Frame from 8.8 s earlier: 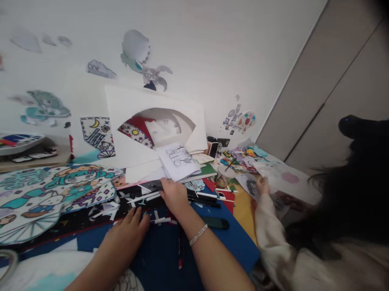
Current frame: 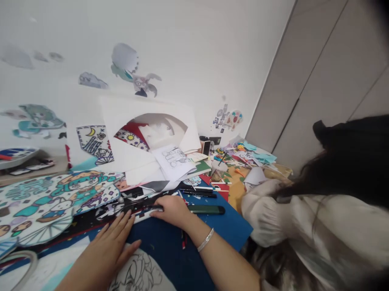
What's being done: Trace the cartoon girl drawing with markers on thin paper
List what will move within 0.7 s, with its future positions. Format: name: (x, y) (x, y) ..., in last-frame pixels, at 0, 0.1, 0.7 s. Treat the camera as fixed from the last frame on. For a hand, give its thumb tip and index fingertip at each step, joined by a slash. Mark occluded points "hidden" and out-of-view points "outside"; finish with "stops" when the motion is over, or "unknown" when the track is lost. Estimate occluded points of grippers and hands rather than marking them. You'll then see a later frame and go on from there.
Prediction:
left hand: (138, 243)/(133, 217) (138, 242)/(131, 218) (143, 246)/(142, 222)

